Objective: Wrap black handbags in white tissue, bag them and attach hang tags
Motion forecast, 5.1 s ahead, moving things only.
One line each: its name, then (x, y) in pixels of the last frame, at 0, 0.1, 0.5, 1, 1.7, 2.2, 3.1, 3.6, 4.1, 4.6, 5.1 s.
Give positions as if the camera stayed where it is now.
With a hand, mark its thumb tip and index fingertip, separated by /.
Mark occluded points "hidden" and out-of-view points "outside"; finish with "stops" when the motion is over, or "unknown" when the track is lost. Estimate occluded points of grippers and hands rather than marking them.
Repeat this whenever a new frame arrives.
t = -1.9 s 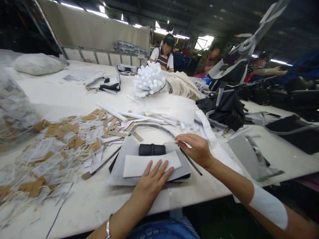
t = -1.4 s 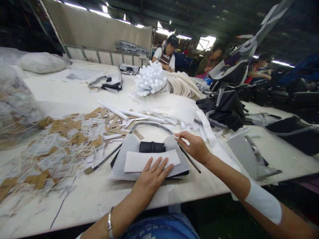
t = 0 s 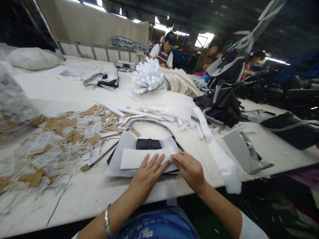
translucent white tissue strip: (169, 152) (170, 152) (168, 152) (170, 155) (170, 157) (171, 157) (174, 206) (175, 187) (178, 181) (179, 198) (177, 209)
left hand: (159, 171)/(170, 162) (158, 171)/(170, 162) (160, 171)/(169, 162) (155, 171)/(169, 162) (161, 176)/(171, 169) (162, 176)/(171, 169) (157, 175)/(172, 170) (159, 176)/(171, 170) (163, 179)/(171, 170) (164, 181)/(173, 175) (163, 180)/(173, 175)
right hand: (176, 160)/(170, 156) (177, 159)/(171, 155) (178, 163)/(170, 160) (178, 172)/(170, 169) (164, 148)/(162, 143) (184, 169)/(179, 160) (184, 220)/(176, 216) (185, 192)/(176, 191) (185, 183)/(174, 174) (187, 196)/(177, 191) (187, 210)/(176, 205)

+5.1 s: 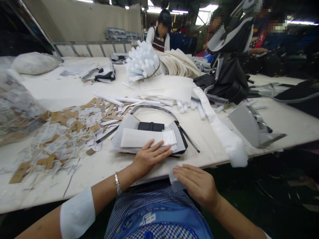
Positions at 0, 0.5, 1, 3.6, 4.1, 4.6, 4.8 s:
translucent white tissue strip: (176, 180) (171, 144) (171, 141) (170, 139) stops
right hand: (185, 179)/(173, 175) (176, 141)/(169, 142) (170, 141)/(174, 140) (289, 151)/(283, 151) (194, 146)/(191, 148) (170, 143)/(170, 141) (170, 141)/(170, 140)

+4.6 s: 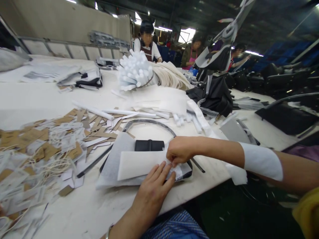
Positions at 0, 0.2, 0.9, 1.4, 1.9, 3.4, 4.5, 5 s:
black handbag with white tissue and foam pad: (146, 161) (146, 161) (146, 161) (146, 161) (146, 161) (157, 157) hidden hidden
translucent white tissue strip: (174, 166) (174, 166) (174, 166) (174, 166) (174, 166) (181, 157) hidden hidden
long translucent tissue strip: hidden hidden hidden hidden hidden hidden (218, 146) (216, 139)
left hand: (170, 184)/(175, 174) (171, 184)/(176, 175) (171, 183)/(176, 174) (170, 184)/(176, 175) (167, 182)/(176, 173) (133, 181)/(143, 166) unknown
right hand: (174, 166)/(174, 164) (174, 164)/(174, 162) (169, 158)/(171, 145) (165, 141)/(162, 134) (166, 154)/(158, 138) (168, 197)/(169, 188) (211, 130)/(209, 127) (213, 125)/(212, 128)

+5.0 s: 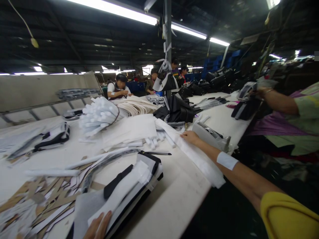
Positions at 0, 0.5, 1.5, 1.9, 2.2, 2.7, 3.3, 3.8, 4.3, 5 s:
black handbag with white tissue and foam pad: hidden (117, 196) (108, 187) (115, 191) (115, 192) (117, 190) (113, 190) (116, 181) (118, 177) (128, 212)
translucent white tissue strip: hidden (141, 172) (124, 159) (133, 166) (133, 164) (134, 165) (129, 163) (131, 159) (136, 151) hidden
translucent white tissue strip: hidden hidden (151, 206) (151, 206) (151, 206) (165, 182) outside outside outside outside
long translucent tissue strip: (188, 147) (192, 178) (175, 200) (183, 180) (181, 189) (187, 177) (186, 199) stops
right hand: (181, 135)/(182, 138) (169, 164)/(166, 156) (167, 198)/(158, 186) (185, 179)/(175, 173) (187, 201)/(181, 197) (180, 181)/(177, 184) (168, 232)/(170, 228) (115, 214)/(112, 200) (119, 223)/(116, 208) (117, 177)/(123, 176)

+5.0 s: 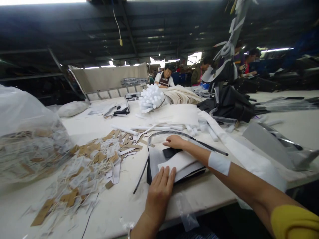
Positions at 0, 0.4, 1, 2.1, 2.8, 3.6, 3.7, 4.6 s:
translucent white tissue strip: (183, 206) (171, 174) (155, 132) (170, 173) (153, 140) (153, 137) (153, 136) (149, 138)

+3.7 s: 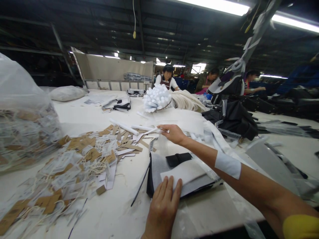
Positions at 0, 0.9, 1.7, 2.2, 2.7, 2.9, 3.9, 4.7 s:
translucent white tissue strip: (162, 141) (162, 144) (171, 170) (172, 173) (173, 173) (170, 168) (169, 170) (183, 234)
left hand: (172, 193)/(181, 181) (172, 193)/(180, 181) (175, 195)/(177, 184) (169, 195)/(172, 183) (173, 198)/(179, 185) stops
right hand: (162, 134)/(157, 127) (160, 134)/(156, 130) (181, 182)/(174, 177) (186, 195)/(177, 193) (188, 191)/(183, 189) (173, 161)/(168, 157) (162, 161)/(161, 162) outside/(183, 236)

